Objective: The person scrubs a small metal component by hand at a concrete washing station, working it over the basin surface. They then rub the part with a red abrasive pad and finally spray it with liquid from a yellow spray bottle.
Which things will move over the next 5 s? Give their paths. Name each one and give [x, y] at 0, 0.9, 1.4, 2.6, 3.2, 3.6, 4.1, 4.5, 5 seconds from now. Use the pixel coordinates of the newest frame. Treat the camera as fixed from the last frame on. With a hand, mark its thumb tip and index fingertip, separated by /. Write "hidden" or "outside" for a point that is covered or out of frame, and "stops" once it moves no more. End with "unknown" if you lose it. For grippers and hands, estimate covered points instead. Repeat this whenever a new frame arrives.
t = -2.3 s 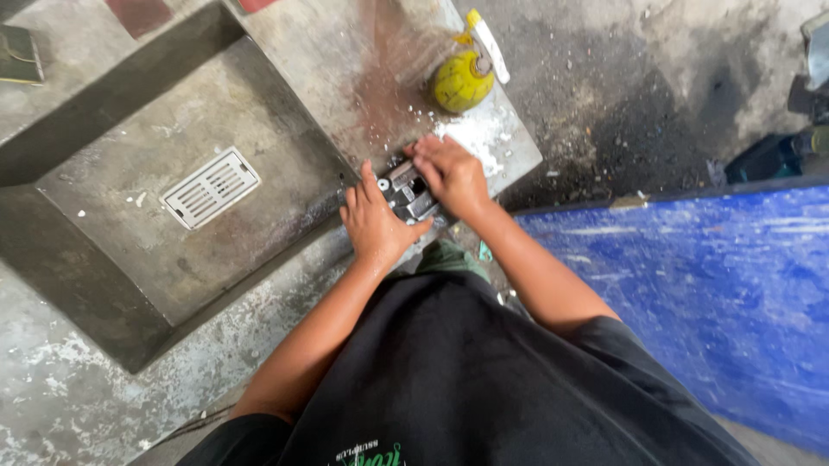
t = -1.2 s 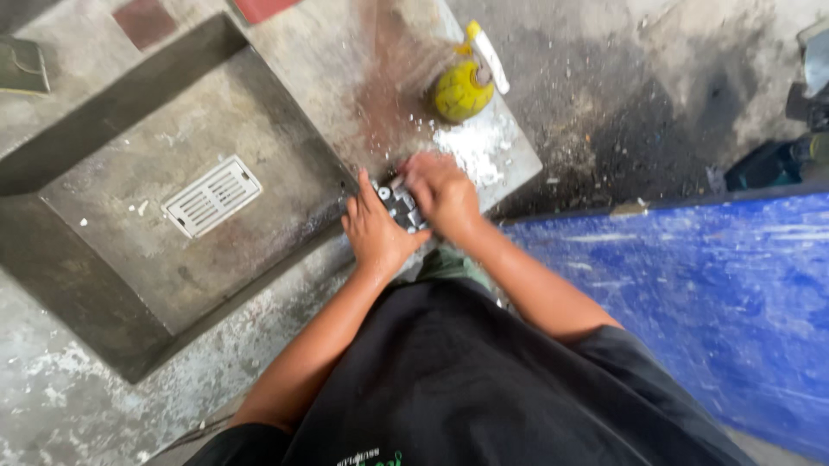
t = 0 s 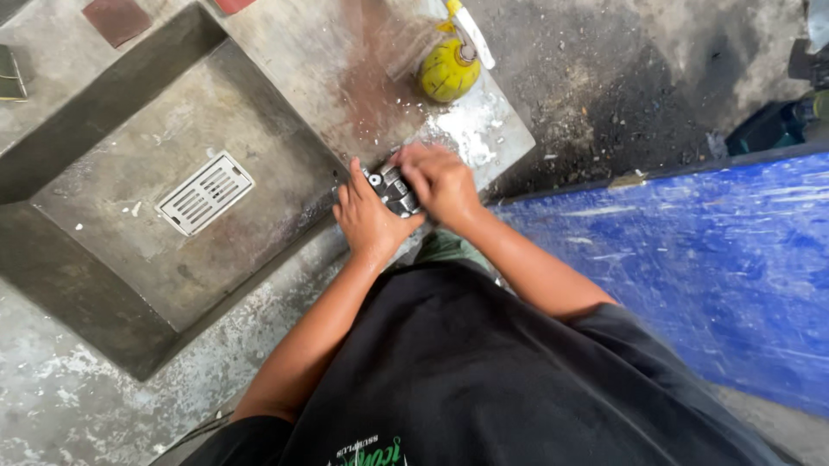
small red abrasive pad: hidden [399, 171] [391, 169] [413, 151] [410, 153] [409, 154] [382, 174] [394, 164] [409, 152]
right hand: [396, 172]/[399, 177] [399, 186]/[396, 171] [400, 176]/[396, 170] [402, 157]/[396, 156] [398, 164]/[399, 166] [399, 166]/[395, 162] [401, 175]/[400, 168] [399, 178]/[399, 175] [402, 162]/[403, 164]

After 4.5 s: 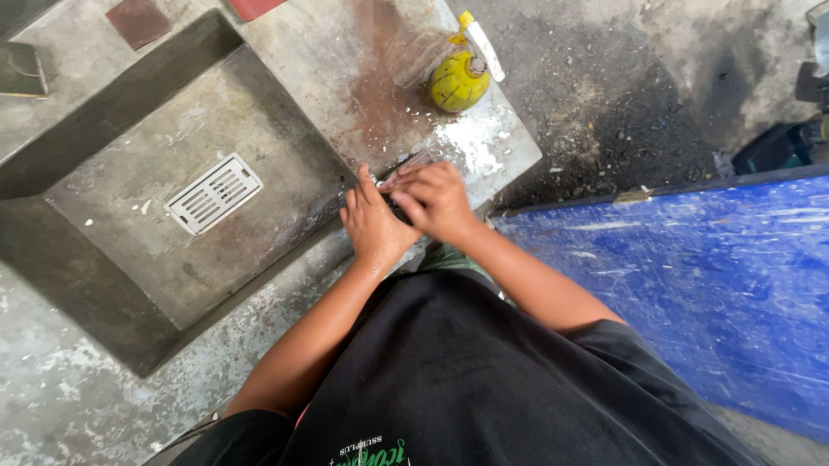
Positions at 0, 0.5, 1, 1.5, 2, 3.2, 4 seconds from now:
small red abrasive pad: [402, 171] [417, 160] [417, 162] [418, 164] hidden hidden [407, 171]
left hand: [424, 210]/[359, 160] [430, 221]/[361, 165] [429, 221]/[361, 166] [429, 224]/[362, 167] [427, 220]/[357, 162] [416, 220]/[352, 144] [418, 219]/[373, 162]
right hand: [407, 185]/[406, 182] [409, 169]/[410, 171] [440, 157]/[438, 145] [426, 176]/[422, 162] [427, 175]/[420, 160] [423, 174]/[408, 160] [422, 178]/[416, 161]

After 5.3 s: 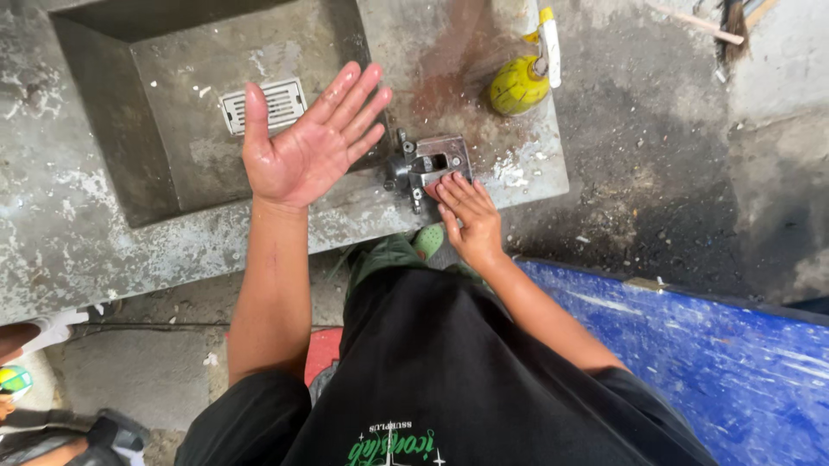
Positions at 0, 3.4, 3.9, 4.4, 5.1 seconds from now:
right hand: [441, 208]/[436, 188] [454, 194]/[453, 181] [455, 194]/[454, 180] [445, 196]/[445, 181] [442, 203]/[442, 186]

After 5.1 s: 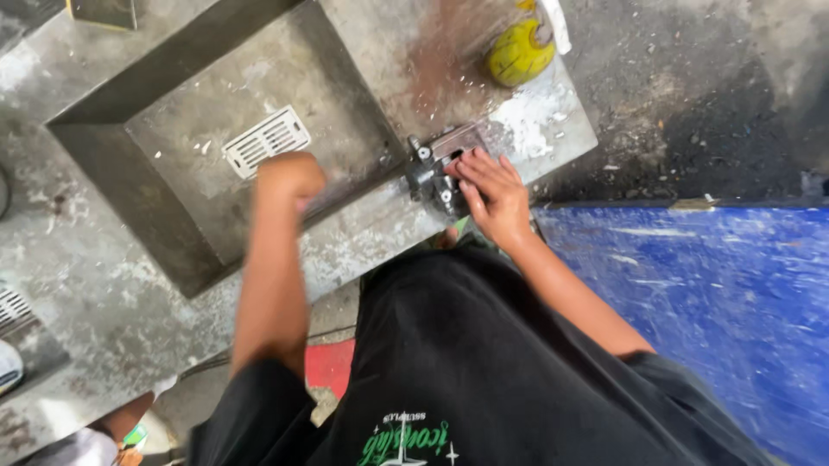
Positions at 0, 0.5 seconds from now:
left hand: [333, 136]/[342, 132] [307, 152]/[309, 107]

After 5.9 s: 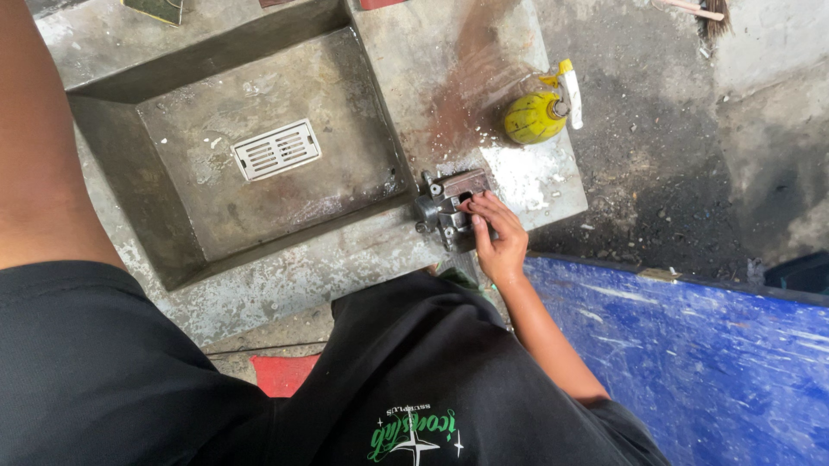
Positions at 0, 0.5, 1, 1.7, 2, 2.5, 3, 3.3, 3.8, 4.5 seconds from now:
small red abrasive pad: [465, 206] [464, 206] [462, 204] [439, 223] [468, 192] [454, 194] [440, 205] [451, 198] [464, 206] [464, 208]
right hand: [478, 215]/[472, 206] [478, 214]/[474, 206] [474, 213]/[472, 200] [454, 238]/[449, 222] [473, 206]/[471, 189] [464, 212]/[459, 194] [455, 214]/[451, 195] [470, 212]/[465, 196] [474, 218]/[468, 203] [475, 218]/[468, 207]

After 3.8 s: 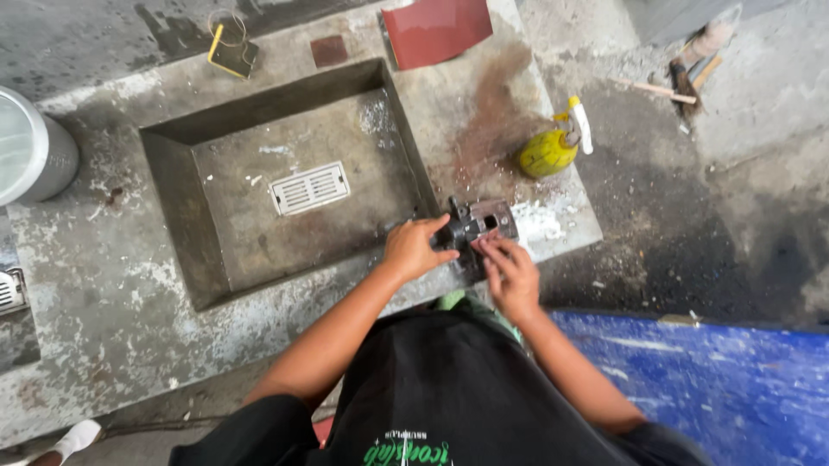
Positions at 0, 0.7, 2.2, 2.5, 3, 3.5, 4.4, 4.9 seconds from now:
small red abrasive pad: [483, 242] [483, 244] [475, 247] [481, 243] [496, 238] [476, 245] [496, 236] [466, 250]
left hand: [460, 259]/[450, 213] [455, 260]/[445, 217] [451, 262]/[441, 219] [449, 265]/[440, 222] stops

